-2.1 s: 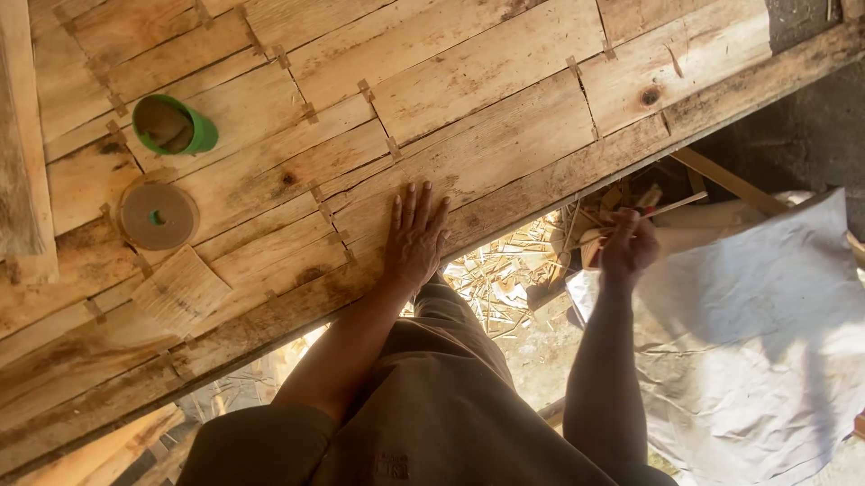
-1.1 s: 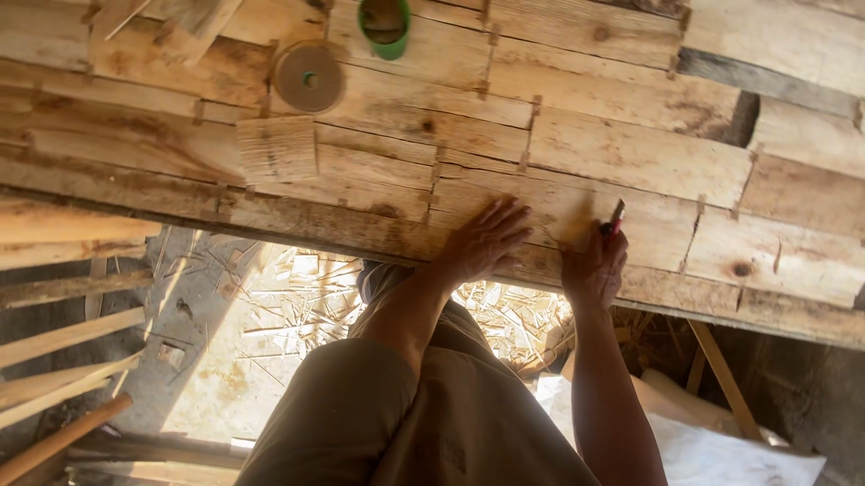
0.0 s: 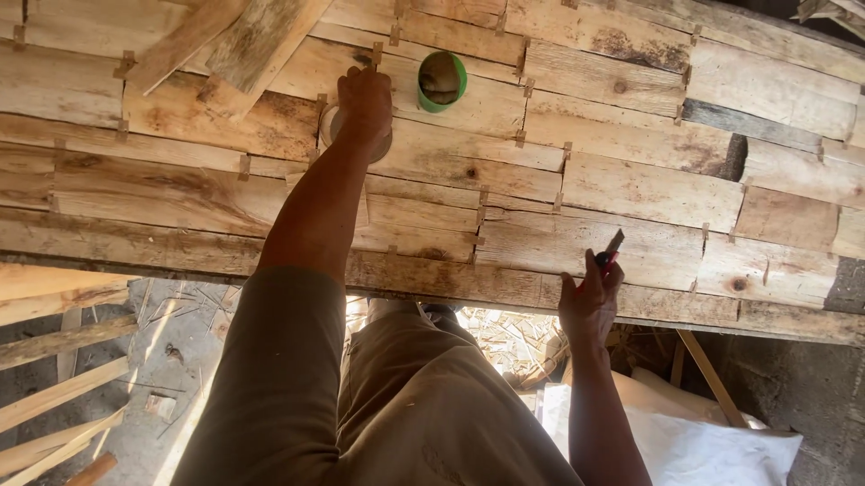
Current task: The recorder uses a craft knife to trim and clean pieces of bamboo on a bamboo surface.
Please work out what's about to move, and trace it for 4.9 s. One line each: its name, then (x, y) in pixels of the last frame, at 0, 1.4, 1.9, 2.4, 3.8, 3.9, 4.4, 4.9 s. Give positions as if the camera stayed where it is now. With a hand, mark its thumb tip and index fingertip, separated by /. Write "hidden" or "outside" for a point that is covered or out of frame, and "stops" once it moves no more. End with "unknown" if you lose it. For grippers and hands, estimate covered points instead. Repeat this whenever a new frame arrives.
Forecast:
red craft knife: (603, 262) (441, 185) (403, 189) (383, 179) (436, 201) (438, 205) (452, 215) (445, 207)
small piece of brown tape: hidden (388, 155) (376, 150) (373, 144) hidden hidden hidden hidden
left hand: (382, 96)/(384, 91) (381, 156)/(390, 153) (372, 160)/(371, 155) (370, 167)/(376, 152) (391, 167)/(406, 151) (403, 162)/(418, 148) (423, 158)/(420, 140) (420, 159)/(421, 144)
right hand: (566, 277)/(592, 252) (447, 218)/(433, 199) (421, 209)/(426, 189) (414, 190)/(409, 173) (464, 214)/(451, 202) (466, 217)/(454, 207) (470, 226)/(465, 220) (462, 219)/(456, 213)

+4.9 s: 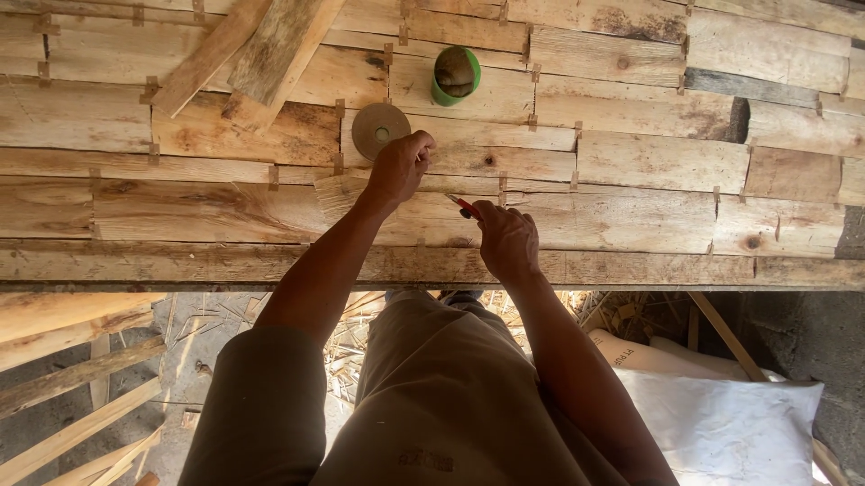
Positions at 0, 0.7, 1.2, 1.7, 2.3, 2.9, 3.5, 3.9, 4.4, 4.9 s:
red craft knife: (469, 208) (447, 184) (410, 168) (396, 164) (387, 164) (480, 174) (546, 180) (543, 196) stops
small piece of brown tape: hidden (383, 132) (378, 137) (376, 142) (377, 145) (364, 141) (410, 138) (440, 136) (440, 108) (447, 84)
left hand: (429, 162)/(430, 146) (392, 151)/(381, 147) (378, 154)/(377, 134) (375, 159)/(376, 139) (377, 163)/(379, 144) (357, 156)/(363, 144) (390, 140)/(394, 138) (429, 131)/(429, 101) (431, 103)/(428, 75) (428, 75)/(416, 55)
right hand: (480, 217)/(473, 212) (456, 196)/(454, 183) (422, 177)/(418, 163) (410, 170)/(405, 158) (410, 176)/(401, 164) (485, 180)/(483, 181) (546, 190)/(553, 185) (464, 140)/(463, 131) (450, 112)/(450, 112) (459, 88)/(470, 82)

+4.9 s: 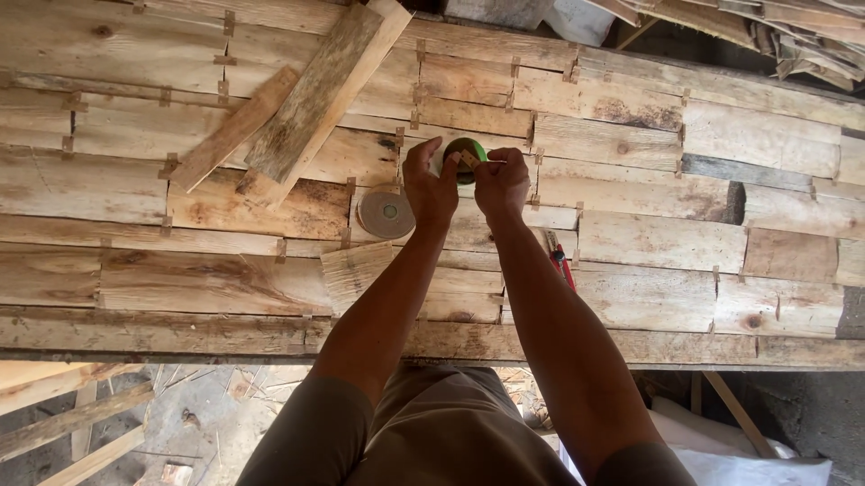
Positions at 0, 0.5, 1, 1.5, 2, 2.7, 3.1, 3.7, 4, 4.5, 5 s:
small piece of brown tape: (469, 159) (473, 166) (471, 156) (463, 159) (460, 159) (561, 260) (612, 314) (641, 344) (652, 343) (649, 332) (650, 327)
left hand: (452, 154)/(441, 137) (472, 153)/(439, 147) (456, 147)/(446, 147) (461, 151)/(454, 156) (454, 152)/(445, 146) (553, 256)/(551, 250) (604, 309)/(601, 306) (633, 339)/(620, 342) (625, 389)/(627, 346) (608, 391)/(624, 344) (609, 390)/(628, 343)
right hand: (480, 164)/(490, 158) (477, 168)/(495, 163) (485, 161)/(504, 151) (481, 157)/(493, 155) (489, 158)/(487, 165) (582, 265)/(579, 261) (616, 320)/(609, 320) (650, 347)/(641, 348) (661, 343)/(659, 347) (649, 331)/(648, 332) (651, 326)/(653, 332)

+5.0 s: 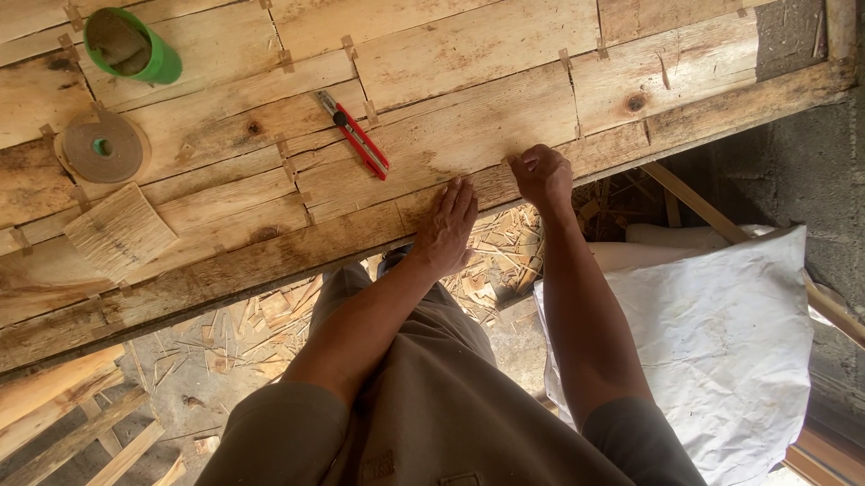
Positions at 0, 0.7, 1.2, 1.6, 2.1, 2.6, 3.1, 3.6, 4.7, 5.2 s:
small piece of brown tape: hidden hidden hidden hidden hidden hidden hidden hidden (202, 142) (181, 162)
left hand: (471, 250)/(472, 190) (468, 251)/(471, 191) (469, 250)/(471, 190) (468, 249)/(470, 191) (466, 249)/(469, 190) (469, 246)/(472, 188) (466, 245)/(471, 188) (472, 245)/(473, 186) (197, 157)/(192, 134) (189, 169)/(183, 173)
right hand: (510, 157)/(522, 163) (515, 153)/(535, 160) (517, 148)/(537, 162) (518, 151)/(537, 162) (501, 157)/(538, 150) (517, 148)/(541, 154) (506, 150)/(541, 152) (517, 192)/(518, 173) (487, 223)/(496, 203) (278, 189)/(271, 173)

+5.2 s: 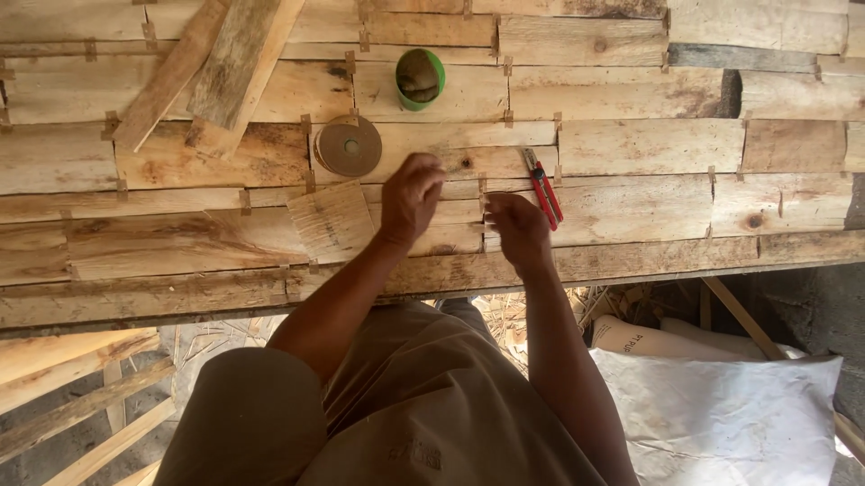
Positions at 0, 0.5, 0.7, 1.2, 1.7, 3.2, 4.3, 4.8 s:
small piece of brown tape: (442, 167) (437, 150) (423, 132) (406, 80) (410, 84) (400, 74) (476, 155) (595, 253)
left hand: (443, 175)/(442, 177) (425, 156)/(431, 141) (410, 141)/(415, 114) (386, 96)/(375, 63) (410, 72)/(384, 70) (386, 73)/(384, 73) (473, 152)/(467, 155) (551, 292)/(545, 277)
right hand: (499, 209)/(495, 195) (441, 158)/(442, 154) (430, 134)/(432, 132) (415, 85)/(416, 81) (419, 85)/(433, 80) (412, 70)/(433, 68) (487, 157)/(484, 158) (602, 253)/(600, 255)

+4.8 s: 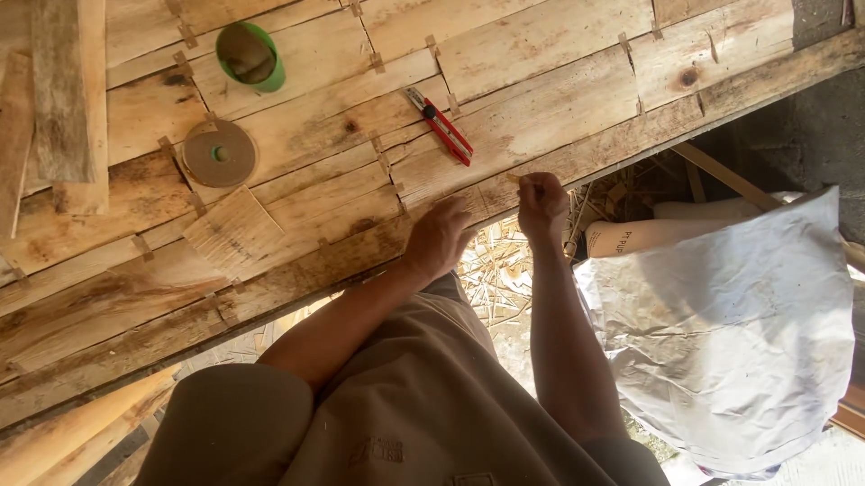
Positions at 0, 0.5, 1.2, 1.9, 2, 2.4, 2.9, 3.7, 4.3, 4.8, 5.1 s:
small piece of brown tape: (518, 180) (503, 174) (492, 173) (492, 173) (488, 173) (486, 172) (486, 174) (479, 172) (484, 170) stops
left hand: (476, 237)/(466, 223) (504, 251)/(494, 195) (505, 241)/(494, 202) (506, 238)/(494, 195) (505, 238)/(492, 196) (504, 238)/(489, 191) (501, 240)/(490, 196) (489, 257)/(483, 192) stops
right hand: (524, 178)/(524, 180) (506, 171)/(505, 173) (499, 166)/(502, 168) (502, 163)/(515, 164) (488, 170)/(514, 168) (484, 171)/(514, 164) (490, 165)/(513, 167) (478, 170)/(513, 161) (484, 169)/(512, 165) (481, 168)/(514, 162) (496, 159)/(515, 164)

